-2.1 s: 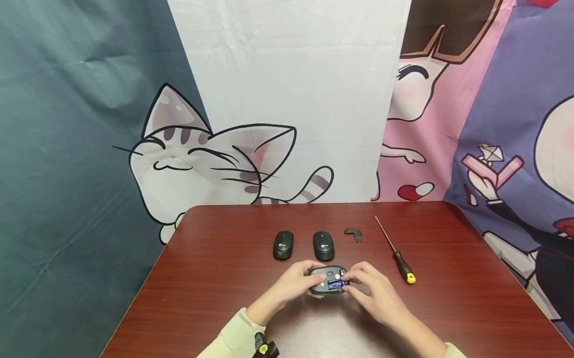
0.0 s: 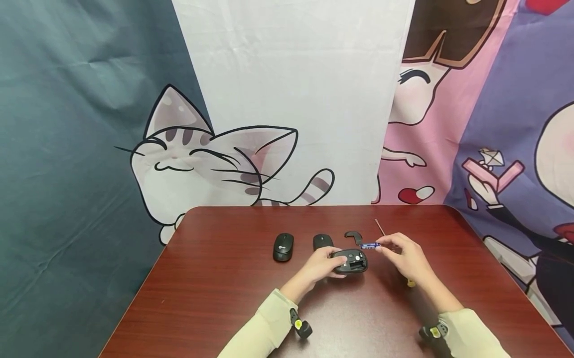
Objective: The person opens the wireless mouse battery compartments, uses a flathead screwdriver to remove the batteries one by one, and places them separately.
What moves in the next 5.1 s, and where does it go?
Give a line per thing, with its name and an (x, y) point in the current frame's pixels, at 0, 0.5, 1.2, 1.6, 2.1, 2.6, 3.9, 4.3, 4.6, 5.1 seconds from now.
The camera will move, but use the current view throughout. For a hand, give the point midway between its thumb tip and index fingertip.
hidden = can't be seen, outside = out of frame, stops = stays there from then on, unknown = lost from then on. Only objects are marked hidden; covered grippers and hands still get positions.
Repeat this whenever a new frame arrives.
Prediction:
black wireless mouse: (349, 262) (355, 259) (360, 259) (363, 259) (367, 256) (369, 256) stops
blue battery: (370, 246) (372, 237) (373, 233) (374, 234) (374, 235) (372, 237) hidden (374, 238) stops
left hand: (347, 258) (355, 256) (359, 256) (361, 255) (360, 253) (361, 252) (320, 245) (318, 250) stops
right hand: (378, 247) (380, 239) (380, 234) (379, 234) (380, 236) (380, 238) (343, 235) (330, 248) stops

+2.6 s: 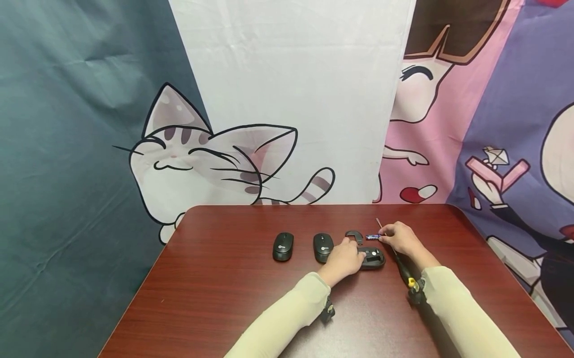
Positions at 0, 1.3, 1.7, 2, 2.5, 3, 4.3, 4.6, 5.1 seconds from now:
black wireless mouse: (323, 247) (323, 247) (323, 247) (323, 247) (326, 249) (325, 236) (330, 268) (330, 274) (330, 281)
left hand: (362, 253) (320, 245) (318, 250) (318, 251) (318, 250) (323, 238) (329, 251) (328, 255) (327, 260)
right hand: (381, 238) (343, 235) (331, 248) (328, 252) (327, 250) (327, 238) (335, 257) (334, 262) (333, 267)

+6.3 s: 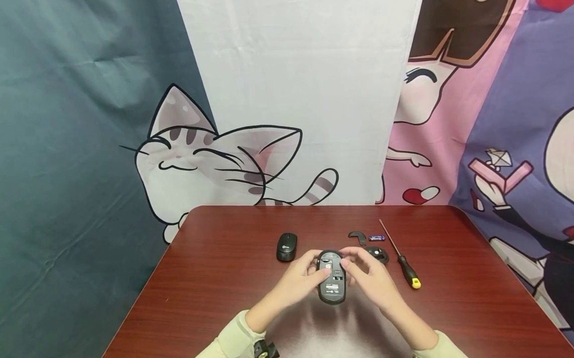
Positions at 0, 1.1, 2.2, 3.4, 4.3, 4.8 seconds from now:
black wireless mouse: (331, 277) (329, 278) (327, 281) (321, 283) (318, 282) (315, 285)
black battery cover: (333, 259) (332, 259) (329, 256) (330, 228) (320, 235) (317, 237)
left hand: (331, 265) (327, 267) (326, 270) (321, 272) (316, 274) (315, 276)
right hand: (340, 257) (332, 256) (331, 254) (332, 226) (322, 233) (321, 235)

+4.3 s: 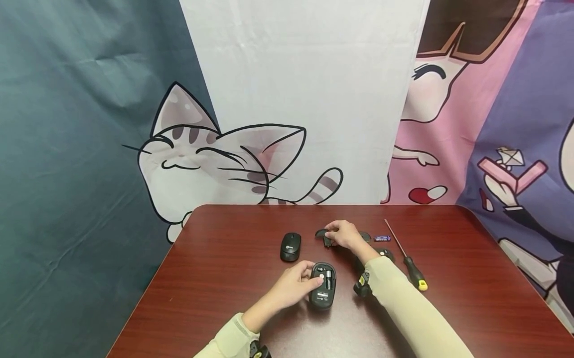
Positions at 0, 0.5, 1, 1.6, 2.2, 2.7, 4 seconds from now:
black wireless mouse: (322, 284) (319, 287) (320, 287) (321, 284) (318, 281) (320, 279) (317, 270)
black and yellow flathead screwdriver: (406, 258) (406, 258) (406, 258) (406, 258) (406, 258) (416, 268) (465, 276)
left hand: (321, 276) (319, 278) (320, 276) (321, 271) (317, 270) (317, 271) (316, 263)
right hand: (326, 233) (325, 235) (331, 233) (373, 234) (408, 255) (411, 268) (456, 237)

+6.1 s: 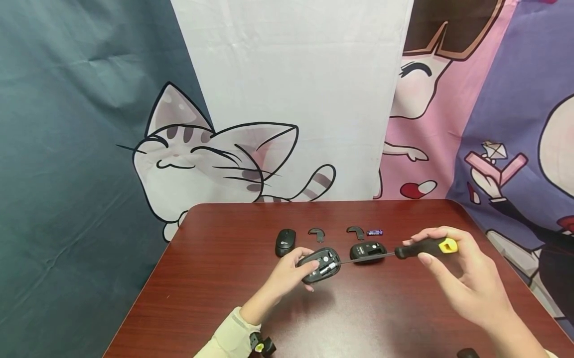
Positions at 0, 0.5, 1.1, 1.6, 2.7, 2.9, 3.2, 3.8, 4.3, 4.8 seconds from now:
black and yellow flathead screwdriver: (397, 253) (390, 255) (382, 257) (384, 256) (399, 249) (401, 249) (401, 249) (395, 255) (407, 240) (413, 233)
right hand: (423, 246) (416, 250) (408, 255) (414, 255) (427, 243) (431, 241) (433, 242) (426, 248) (439, 242) (430, 243)

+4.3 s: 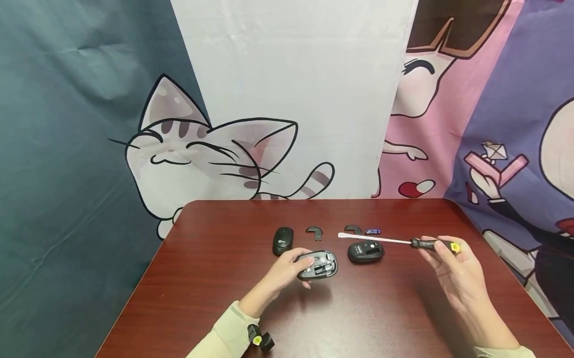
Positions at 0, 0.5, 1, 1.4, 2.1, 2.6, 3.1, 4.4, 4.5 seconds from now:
right hand: (440, 243) (429, 243) (423, 243) (407, 251) (395, 248) (362, 258) (346, 270) (339, 278) (338, 278)

